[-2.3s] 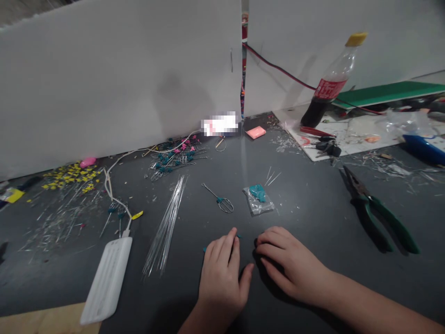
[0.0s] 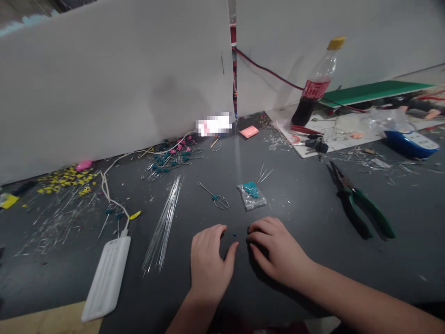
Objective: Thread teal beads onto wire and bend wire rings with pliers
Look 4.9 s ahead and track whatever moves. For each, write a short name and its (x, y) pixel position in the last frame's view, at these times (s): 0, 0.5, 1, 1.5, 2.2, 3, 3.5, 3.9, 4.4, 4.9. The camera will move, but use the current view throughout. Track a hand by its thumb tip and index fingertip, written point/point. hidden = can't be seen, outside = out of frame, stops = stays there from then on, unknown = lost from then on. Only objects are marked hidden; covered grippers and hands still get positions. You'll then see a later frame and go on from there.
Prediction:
wire loop frame with teal beads: (216, 198) (216, 198) (216, 198) (216, 198) (216, 198) (214, 197) (276, 312) outside outside outside
small teal bead: hidden hidden hidden (255, 258) (276, 260) (282, 243) (325, 250) (307, 311) outside outside
left hand: (231, 240)/(226, 230) (205, 262)/(201, 250) (187, 267)/(183, 255) (204, 252)/(205, 242) (209, 243)/(209, 233) (209, 196)/(210, 199) (245, 282)/(263, 295) (279, 328)/outside outside outside
right hand: (254, 244)/(247, 245) (235, 237)/(235, 239) (230, 242)/(231, 242) (256, 260)/(258, 256) (275, 267)/(279, 254) (284, 246)/(282, 239) (327, 254)/(324, 248) (313, 320)/(303, 304) outside outside

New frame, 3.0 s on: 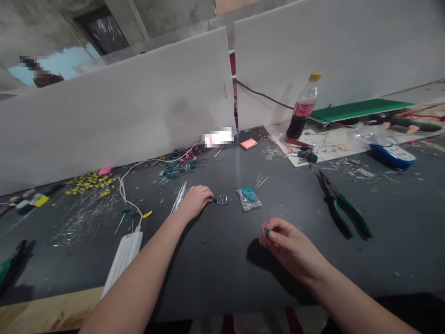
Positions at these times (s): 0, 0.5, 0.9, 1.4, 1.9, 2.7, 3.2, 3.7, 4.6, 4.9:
wire loop frame with teal beads: (216, 199) (259, 280) (282, 316) (279, 316) outside outside (278, 327) (276, 326) outside (276, 326)
small teal bead: (268, 232) (295, 233) (278, 273) (274, 301) (280, 306) hidden hidden hidden hidden hidden
left hand: (212, 198)/(213, 201) (235, 254)/(248, 266) (258, 286)/(266, 298) (264, 296)/(262, 305) (262, 309)/(267, 313) (264, 308)/(266, 311) (255, 303)/(262, 307) (254, 305)/(261, 307) (256, 320)/(262, 318) (255, 311)/(262, 310)
right hand: (269, 234)/(268, 230) (295, 234)/(296, 232) (280, 277)/(277, 270) (276, 307)/(274, 299) (281, 312)/(279, 300) (279, 323)/(275, 313) (281, 317)/(271, 309) (280, 320)/(271, 313) outside/(273, 323) outside/(270, 322)

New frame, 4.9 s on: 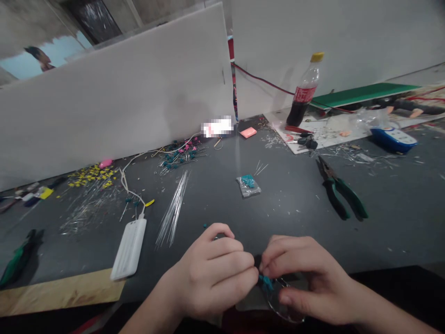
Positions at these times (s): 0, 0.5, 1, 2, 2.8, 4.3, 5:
wire loop frame with teal beads: (270, 288) (241, 220) (219, 199) stops
left hand: (251, 276)/(257, 276) (224, 220)/(232, 222) (210, 199)/(212, 197) (211, 225)/(214, 228) (239, 264)/(247, 259) (187, 224)/(191, 216) (186, 226)/(191, 220)
right hand: (282, 308)/(265, 285) (279, 221)/(273, 210) (269, 221)/(267, 217) (256, 237)/(252, 237) (239, 254)/(240, 259) (208, 238)/(210, 243) (214, 259)/(207, 236)

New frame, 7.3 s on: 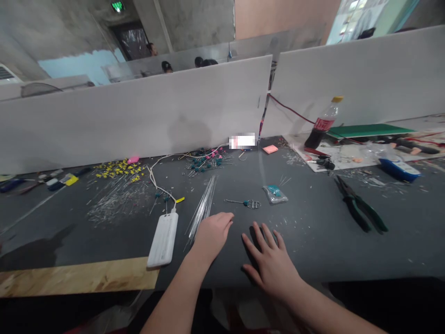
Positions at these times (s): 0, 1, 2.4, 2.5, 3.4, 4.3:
left hand: (229, 221)/(235, 218) (226, 224)/(230, 222) (224, 219)/(224, 221) (224, 220)/(224, 221) (229, 232)/(228, 231) (230, 234)/(229, 234)
right hand: (247, 263)/(242, 235) (257, 253)/(239, 234) (261, 246)/(243, 230) (262, 251)/(242, 235) (256, 254)/(239, 239) (260, 252)/(244, 238)

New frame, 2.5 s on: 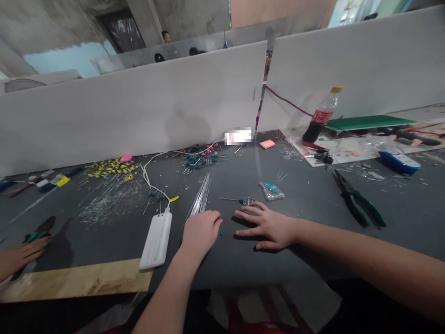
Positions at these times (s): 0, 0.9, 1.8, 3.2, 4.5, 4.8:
small teal bead: hidden hidden hidden hidden (254, 221) (253, 211)
left hand: (219, 219)/(219, 221) (224, 232)/(223, 230) (225, 234)/(224, 234) (225, 234)/(225, 234) (234, 203)/(237, 194) (234, 201)/(236, 203)
right hand: (257, 251)/(237, 235) (252, 254)/(234, 239) (255, 252)/(239, 238) (259, 251)/(243, 237) (271, 226)/(256, 225) (271, 218)/(256, 215)

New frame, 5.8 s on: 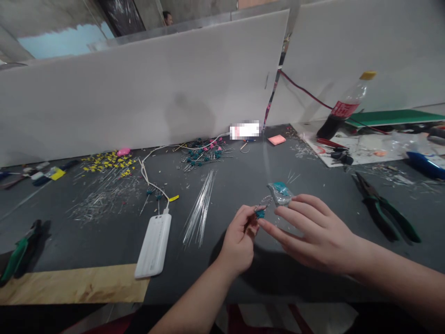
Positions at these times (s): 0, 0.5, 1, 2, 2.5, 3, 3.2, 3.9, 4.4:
wire loop frame with teal beads: (262, 212) (263, 212) (263, 212) (272, 219) (274, 221) (275, 225) (276, 225) (271, 231) (273, 233)
left hand: (257, 220)/(266, 210) (260, 220)/(268, 212) (259, 219)/(269, 212) (266, 228)/(262, 210) (264, 234)/(271, 222) (266, 239)/(275, 224) (266, 239)/(277, 225) (266, 224)/(269, 223) (272, 230)/(269, 228)
right hand: (284, 235)/(262, 225) (284, 236)/(262, 225) (281, 237)/(262, 224) (286, 221)/(277, 211) (287, 221)/(280, 213) (289, 224)/(281, 217) (289, 225)/(281, 219) (280, 221)/(272, 214) (279, 225)/(273, 215)

